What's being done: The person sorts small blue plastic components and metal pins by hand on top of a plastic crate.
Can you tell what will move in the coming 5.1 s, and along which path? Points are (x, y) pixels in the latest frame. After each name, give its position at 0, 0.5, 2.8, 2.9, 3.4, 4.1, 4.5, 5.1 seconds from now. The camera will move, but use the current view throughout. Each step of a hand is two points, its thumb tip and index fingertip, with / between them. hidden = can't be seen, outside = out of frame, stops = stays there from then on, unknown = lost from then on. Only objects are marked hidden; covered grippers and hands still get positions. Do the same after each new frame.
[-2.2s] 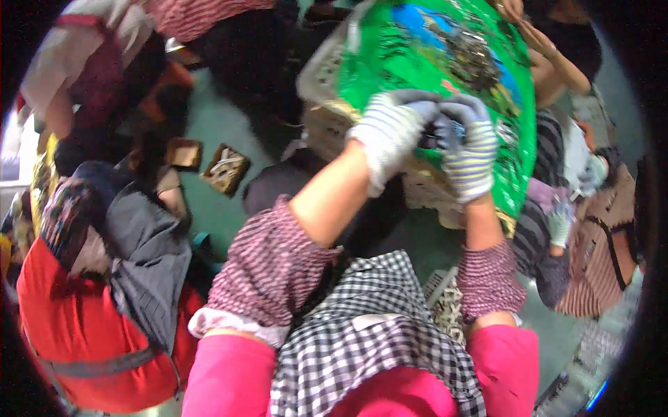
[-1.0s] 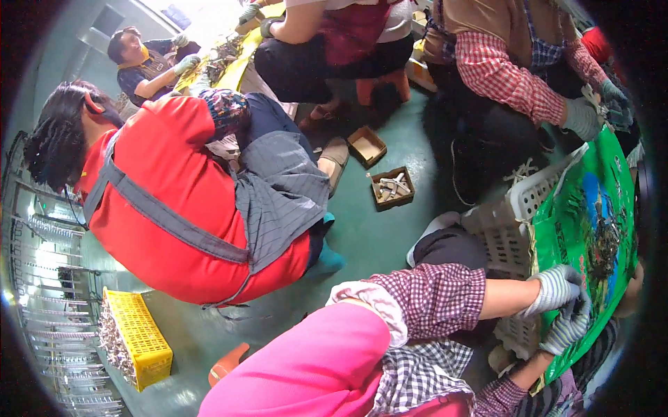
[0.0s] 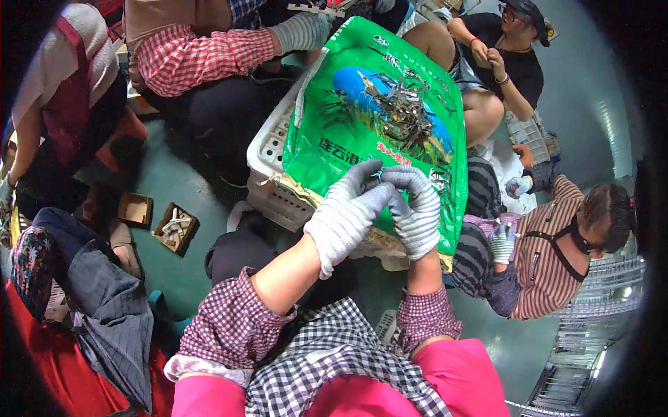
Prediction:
dark metal strip: (382, 182) (355, 79) hidden hidden hidden hidden hidden hidden
dark metal strip: hidden hidden (371, 181) (373, 182) (370, 158) hidden hidden hidden
left hand: (395, 187)/(383, 167) (384, 169)/(376, 160) (360, 155)/(359, 142) (364, 160)/(366, 153) (357, 132)/(360, 125) (393, 166)/(394, 167) (400, 166)/(404, 170) (386, 168)/(392, 174)
right hand: (386, 189)/(388, 180) (348, 75)/(354, 73) (404, 145)/(404, 137) (394, 132)/(395, 125) (407, 175)/(407, 169) (420, 182)/(417, 175) (414, 174)/(411, 163) (396, 178)/(395, 168)

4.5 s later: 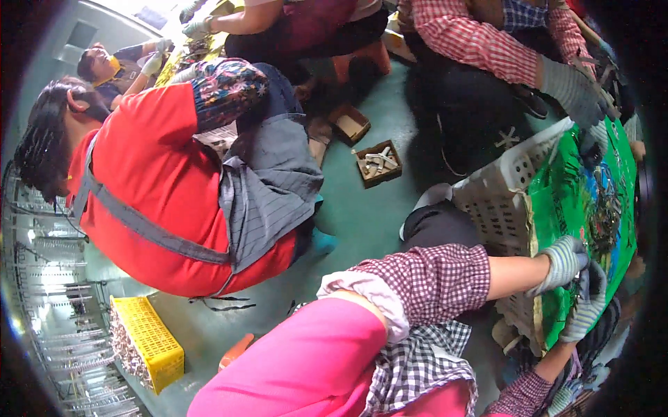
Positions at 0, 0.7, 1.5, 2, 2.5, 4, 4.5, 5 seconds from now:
left hand: (586, 260)/(584, 267) (579, 253)/(577, 262) (582, 274)/(581, 273) (580, 266)/(580, 265) (582, 286)/(580, 286) (571, 290)/(579, 274) (572, 282)/(582, 270) (572, 280)/(584, 254)
right hand: (586, 276)/(589, 265) (577, 267)/(581, 259) (576, 288)/(585, 273) (587, 279)/(587, 264) (592, 289)/(591, 275) (554, 281)/(571, 274) (563, 282)/(568, 274) (571, 272)/(575, 263)

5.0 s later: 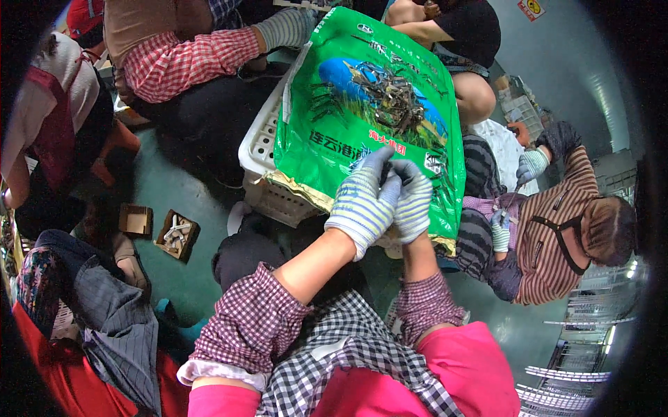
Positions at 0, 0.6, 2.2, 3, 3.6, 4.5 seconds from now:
left hand: (394, 180)/(386, 149) (395, 157)/(384, 131) (402, 181)/(398, 154) (364, 132)/(363, 115) (364, 132)/(362, 115) (367, 142)/(369, 129)
right hand: (389, 172)/(386, 162) (342, 64)/(349, 60) (428, 115)/(425, 110) (382, 191)/(384, 182) (392, 180)/(390, 175) (384, 190)/(387, 182)

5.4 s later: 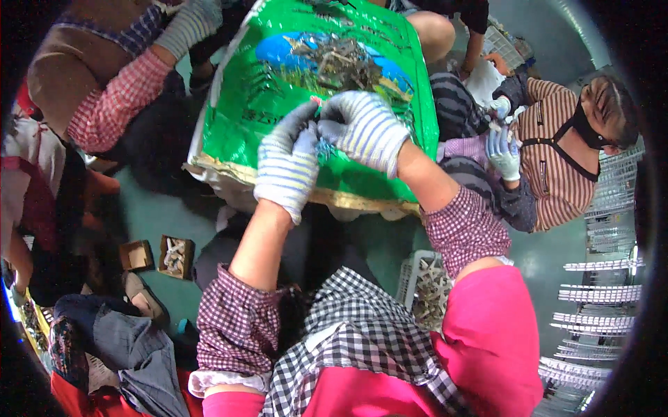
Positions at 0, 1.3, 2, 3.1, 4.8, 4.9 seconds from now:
dark metal strip: (316, 117) (382, 148) hidden hidden hidden hidden
left hand: (310, 128)/(315, 106) (378, 148)/(377, 140) (367, 143)/(365, 138) (393, 134)/(391, 128) (451, 157)/(448, 145) (440, 172)/(440, 160)
right hand: (322, 126)/(327, 122) (381, 158)/(380, 150) (367, 160)/(367, 149) (390, 144)/(392, 132) (556, 161)/(562, 143) (500, 131)/(502, 113)

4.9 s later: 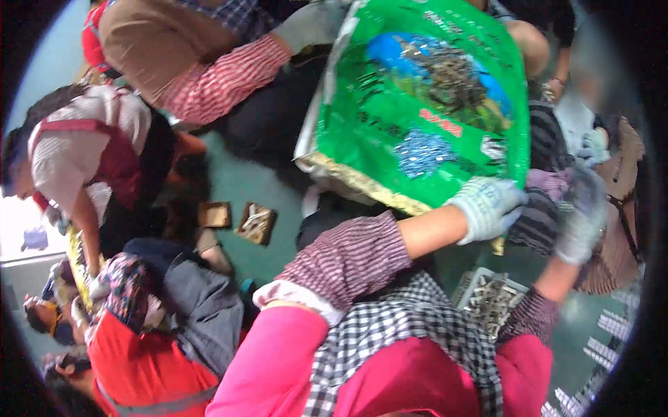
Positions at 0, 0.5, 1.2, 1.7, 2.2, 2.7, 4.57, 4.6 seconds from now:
dark metal strip: hidden hidden hidden hidden (446, 121) (428, 125) stops
left hand: (519, 213)/(522, 200) (483, 271)/(493, 261) (451, 175)/(446, 167) (438, 146)/(433, 135) (447, 119)/(442, 111) (430, 115)/(425, 109) (426, 117)/(433, 110) (426, 118)/(432, 111)
right hand: (577, 185)/(582, 169) (377, 53)/(384, 50) (438, 95)/(440, 90) (425, 81)/(429, 76) (456, 144)/(448, 131) (447, 154)/(450, 150) (428, 130)/(429, 124) (427, 129)/(428, 124)

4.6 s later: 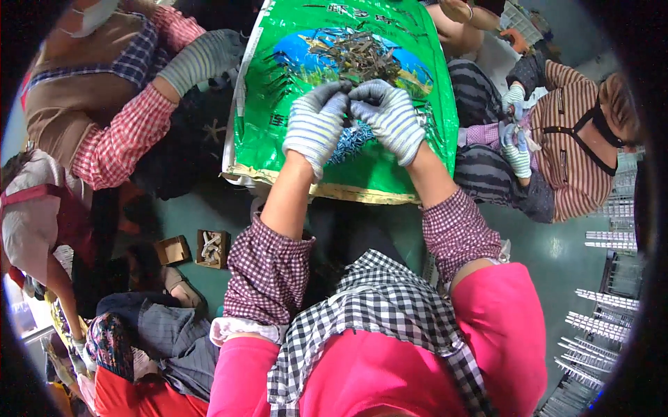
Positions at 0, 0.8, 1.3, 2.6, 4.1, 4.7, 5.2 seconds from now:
left hand: (345, 95)/(350, 87) (359, 102)/(355, 84) (371, 103)/(370, 75) (418, 149)/(401, 145) (331, 142)/(336, 135) (333, 136)/(340, 130) (333, 126)/(338, 125)
right hand: (349, 106)/(350, 101) (353, 99)/(343, 91) (283, 42)/(292, 40) (317, 54)/(312, 51) (352, 150)/(346, 136) (363, 153)/(364, 146) (373, 152)/(367, 144)

